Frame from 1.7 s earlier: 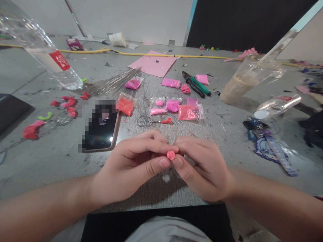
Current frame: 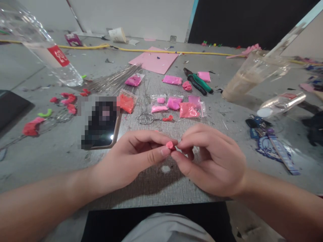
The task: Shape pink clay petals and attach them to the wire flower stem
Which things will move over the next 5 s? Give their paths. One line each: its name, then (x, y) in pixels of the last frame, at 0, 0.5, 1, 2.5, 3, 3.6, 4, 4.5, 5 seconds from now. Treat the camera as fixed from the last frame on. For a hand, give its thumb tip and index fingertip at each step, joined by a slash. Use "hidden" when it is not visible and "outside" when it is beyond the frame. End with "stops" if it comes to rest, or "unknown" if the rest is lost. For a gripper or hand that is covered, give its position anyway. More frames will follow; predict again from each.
small pink clay rose: (170, 145) (170, 144) (171, 141) (169, 144) (170, 145) (170, 144) (175, 140) (174, 133) (174, 133)
left hand: (171, 150)/(177, 146) (168, 142)/(175, 139) (166, 146)/(179, 144) (168, 143)/(170, 142) (169, 143)/(170, 142) (169, 142)/(170, 139) (166, 141)/(168, 141) (162, 136)/(164, 138) (164, 136)/(165, 140)
right hand: (175, 153)/(179, 154) (176, 146)/(178, 148) (167, 144)/(168, 147) (171, 150)/(172, 149) (171, 152)/(172, 149) (170, 146)/(170, 146) (175, 139)/(180, 136) (175, 135)/(177, 134) (176, 135)/(177, 132)

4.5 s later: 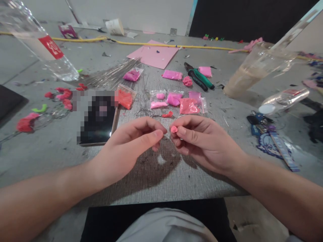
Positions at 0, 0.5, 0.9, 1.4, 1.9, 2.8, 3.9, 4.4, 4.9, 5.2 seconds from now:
small pink clay rose: (174, 129) (174, 129) (174, 131) (179, 123) (180, 121) (168, 128) (161, 127) stops
wire stem with ring base and red flower: (154, 115) (154, 115) (154, 115) (154, 115) (154, 115) (154, 115) (154, 115) (165, 118) (166, 115) (167, 120)
left hand: (161, 132)/(164, 135) (163, 132)/(164, 136) (163, 133)/(164, 138) (154, 117)/(151, 124) (157, 128)/(156, 127) (167, 136)/(167, 123) (163, 132)/(160, 129) (163, 129)/(163, 126) (164, 132)/(164, 128) (165, 131)/(166, 128)
right hand: (174, 131)/(176, 130) (175, 131)/(177, 128) (176, 132)/(179, 129) (180, 123)/(182, 128) (181, 126)/(187, 120) (168, 132)/(171, 124) (177, 115)/(179, 116) (173, 120)/(172, 120) (173, 110)/(174, 117) (176, 111)/(178, 117)

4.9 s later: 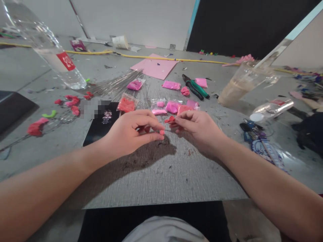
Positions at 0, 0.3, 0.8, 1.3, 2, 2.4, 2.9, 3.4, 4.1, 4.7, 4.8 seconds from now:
small pink clay rose: (162, 132) (163, 133) (163, 134) (163, 135) (162, 136) (162, 138) (162, 139) (162, 137) (167, 134) (169, 142) (169, 143)
wire stem with ring base and red flower: (166, 122) (167, 126) (163, 138) (158, 148) (160, 151) (162, 152) (162, 152) (162, 153) (163, 152) (166, 159) (165, 159)
left hand: (164, 136)/(164, 132) (165, 136)/(166, 133) (164, 134)/(165, 133) (167, 139)/(162, 138) (166, 141)/(162, 138) (166, 143)/(161, 140) (167, 145)/(160, 143) (167, 143)/(163, 140) (167, 137)/(167, 136) (170, 142)/(163, 143) (171, 142)/(164, 143)
right hand: (172, 117)/(173, 123) (175, 118)/(177, 123) (170, 124)/(175, 129) (168, 127)/(169, 130) (166, 137)/(167, 132) (166, 143)/(168, 132) (166, 142)/(168, 132) (165, 141)/(165, 133) (168, 140)/(169, 131) (169, 147)/(169, 138) (170, 147)/(170, 139)

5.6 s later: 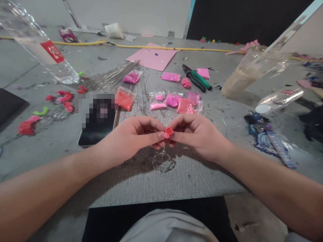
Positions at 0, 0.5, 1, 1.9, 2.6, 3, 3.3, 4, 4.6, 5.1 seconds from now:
wire stem with ring base and red flower: (164, 149) (164, 150) (161, 154) (163, 158) stops
pink clay lump: hidden hidden hidden (155, 131) (148, 122) (149, 122) (149, 122) hidden hidden hidden
clear bag of coral-pink clay: (188, 106) (188, 106) (188, 106) (188, 106) (188, 106) (188, 106) (188, 106) (149, 109) (136, 132) (128, 119)
left hand: (170, 134)/(168, 137) (168, 135)/(165, 137) (167, 138)/(164, 140) (159, 135)/(157, 135) (150, 124)/(154, 128) (153, 123)/(157, 122) (156, 126)/(156, 124) (157, 114)/(158, 118) (157, 122)/(154, 135) (145, 128)/(143, 120)
right hand: (167, 137)/(169, 132) (164, 139)/(167, 131) (166, 141)/(170, 132) (170, 124)/(171, 124) (163, 87)/(164, 89) (195, 85)/(194, 85) (192, 107)/(203, 114) (164, 109)/(172, 111) (151, 130)/(165, 127) (159, 119)/(165, 123)

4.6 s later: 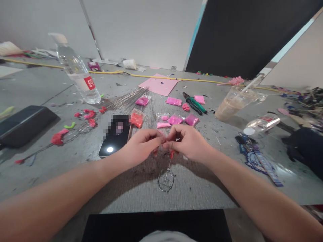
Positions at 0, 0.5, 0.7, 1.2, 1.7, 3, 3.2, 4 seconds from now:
clear bag of coral-pink clay: (160, 146) (154, 137) (161, 137) (158, 141) (169, 140) (167, 136) (169, 134) (168, 137)
left hand: (166, 139)/(163, 149) (156, 143)/(156, 137) (159, 141)/(163, 138) (155, 140)/(163, 139) (157, 139)/(169, 136) (163, 132)/(159, 133) (164, 131)/(160, 133) (163, 135)/(158, 140)
right hand: (161, 145)/(171, 143) (166, 136)/(171, 139) (165, 140)/(164, 140) (167, 142)/(161, 140) (169, 134)/(168, 137) (161, 137)/(161, 131) (168, 126)/(165, 131) (162, 131)/(164, 139)

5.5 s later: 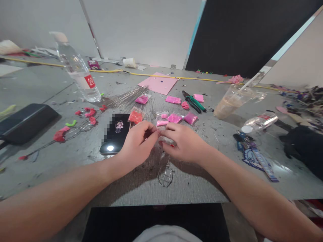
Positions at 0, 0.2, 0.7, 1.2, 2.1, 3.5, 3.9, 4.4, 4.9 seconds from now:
clear bag of coral-pink clay: (159, 138) (160, 135) (161, 130) (160, 134) (162, 137) (166, 136) (165, 139) stops
left hand: (158, 131)/(155, 137) (158, 129)/(154, 135) (161, 126)/(162, 131) (162, 126)/(169, 131) (164, 130)/(166, 130) (163, 132)/(163, 135) (164, 134)/(164, 136) (163, 134)/(163, 137) (162, 135)/(161, 137)
right hand: (163, 142)/(159, 140) (161, 138)/(158, 137) (163, 137)/(160, 139) (163, 140)/(157, 131) (169, 129)/(169, 127) (169, 132)/(169, 132) (170, 132)/(170, 136) (167, 134)/(168, 138) (166, 135)/(173, 138)

